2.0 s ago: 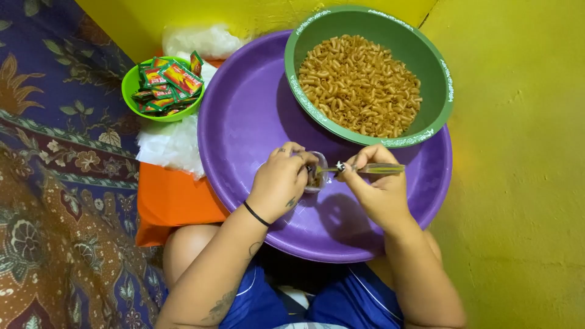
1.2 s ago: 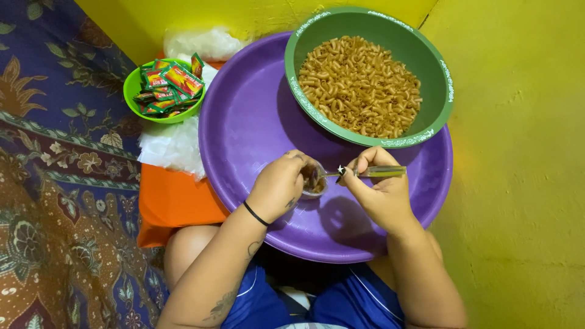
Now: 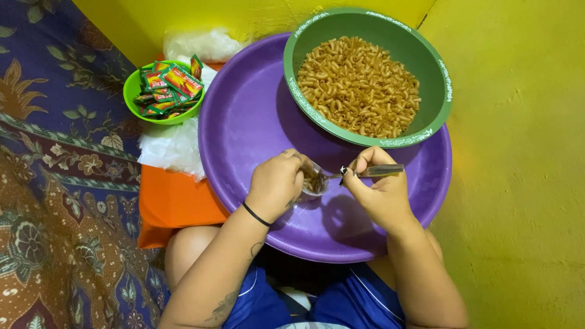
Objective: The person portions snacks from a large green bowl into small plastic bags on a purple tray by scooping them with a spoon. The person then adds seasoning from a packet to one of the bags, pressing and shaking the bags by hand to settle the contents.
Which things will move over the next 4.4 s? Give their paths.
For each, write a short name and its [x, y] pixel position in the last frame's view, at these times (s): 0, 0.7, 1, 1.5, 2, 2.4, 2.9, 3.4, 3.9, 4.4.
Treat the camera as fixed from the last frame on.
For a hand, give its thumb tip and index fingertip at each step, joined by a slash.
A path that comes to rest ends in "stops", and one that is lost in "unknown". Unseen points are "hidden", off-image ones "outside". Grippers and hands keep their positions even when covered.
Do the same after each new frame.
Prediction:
metal spoon: [353, 174] [410, 127] [414, 120] [378, 114] [364, 117] [374, 122] [389, 123] [402, 131] [364, 164] [338, 172]
small clear plastic snack bag: [313, 180] [312, 177] [314, 169] [315, 168] [314, 169] [314, 169] [314, 171] [314, 171] [312, 173] [309, 176]
left hand: [297, 172]/[307, 170] [295, 174]/[315, 163] [297, 174]/[319, 151] [298, 175]/[319, 151] [297, 177]/[318, 154] [298, 177]/[318, 154] [299, 177]/[319, 154] [298, 178]/[317, 154] [297, 179]/[316, 155] [302, 171]/[305, 160]
right hand: [344, 173]/[358, 173] [423, 128]/[430, 130] [437, 120]/[436, 112] [385, 114]/[389, 113] [372, 122]/[376, 117] [383, 119]/[387, 118] [404, 110]/[407, 114] [431, 120]/[430, 124] [371, 154]/[375, 153] [340, 177]/[336, 175]

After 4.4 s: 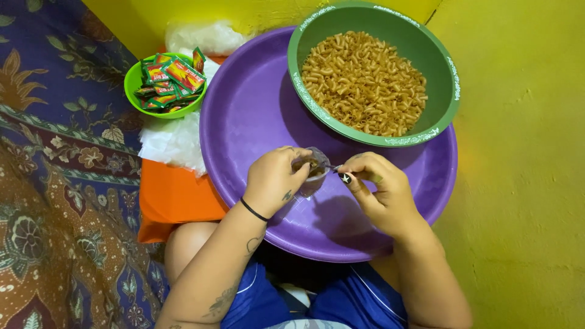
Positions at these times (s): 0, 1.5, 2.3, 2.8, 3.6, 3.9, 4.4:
metal spoon: [342, 169] [353, 172] [361, 168] [358, 171] [358, 168] [362, 168] [356, 174]
left hand: [305, 167]/[309, 156] [298, 170]/[310, 165] [303, 173]/[316, 162] [304, 173]/[309, 173] [301, 176]/[321, 163] [299, 176]/[317, 163] [302, 174]/[317, 165]
right hand: [344, 174]/[340, 172] [359, 170]/[357, 180] [370, 163]/[366, 174] [366, 163]/[363, 175] [365, 163]/[359, 173] [375, 159]/[368, 171] [361, 165]/[356, 179]

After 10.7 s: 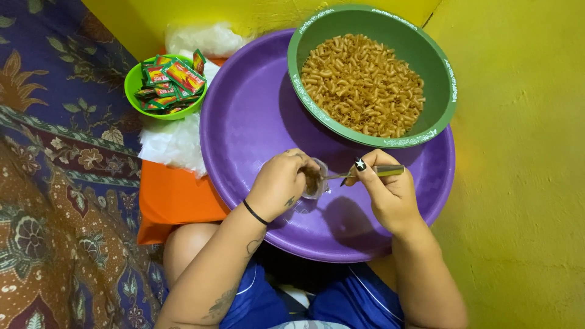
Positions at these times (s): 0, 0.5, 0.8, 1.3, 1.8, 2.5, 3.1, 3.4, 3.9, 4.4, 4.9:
right hand: [356, 165]/[352, 178] [355, 166]/[351, 177] [362, 164]/[354, 176] [363, 163]/[358, 176] [361, 164]/[355, 176] [361, 163]/[353, 175] [359, 163]/[353, 175] [366, 160]/[357, 171] [368, 161]/[361, 172] [365, 164]/[360, 177] [356, 166]/[352, 180]

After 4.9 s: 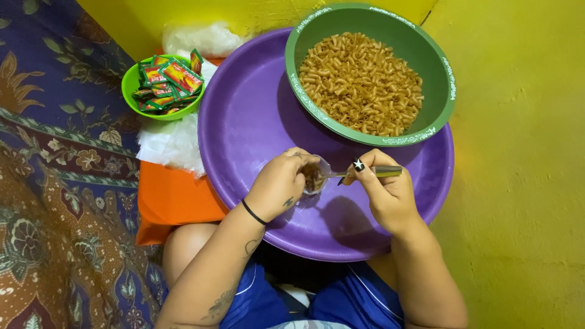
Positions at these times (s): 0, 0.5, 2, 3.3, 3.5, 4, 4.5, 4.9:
metal spoon: [351, 174] [356, 173] [355, 171] [406, 125] [406, 124] [409, 127] [412, 129] [414, 133]
right hand: [355, 165]/[351, 178] [363, 163]/[356, 177] [363, 161]/[357, 175] [416, 116]/[411, 125] [417, 117]/[408, 123] [434, 113]/[418, 123] [442, 111]/[428, 125] [447, 116]/[434, 127]

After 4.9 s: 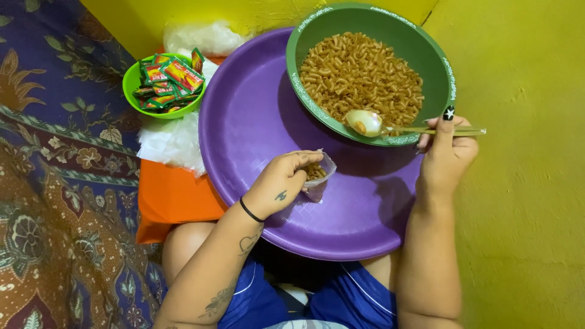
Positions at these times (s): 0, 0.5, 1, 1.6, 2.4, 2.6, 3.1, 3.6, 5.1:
metal spoon: [416, 130] [394, 147] [406, 108] [387, 116] [396, 120] [401, 123] [399, 139] [345, 166] [360, 173]
small clear plastic snack bag: [316, 175] [316, 169] [313, 157] [314, 159] [317, 165] [316, 166] [316, 170] [315, 172] [315, 179]
left hand: [298, 177]/[325, 158] [299, 177]/[324, 153] [297, 168]/[319, 137] [299, 169]/[320, 140] [299, 174]/[321, 150] [300, 174]/[322, 150] [302, 180]/[325, 156] [301, 180]/[324, 158] [297, 169]/[309, 171]
right hand: [449, 113]/[435, 125] [416, 136]/[405, 144] [419, 114]/[413, 108] [404, 115]/[394, 114] [422, 114]/[409, 117] [427, 113]/[419, 119] [428, 126]/[420, 130] [343, 169]/[337, 151] [370, 166]/[368, 181]

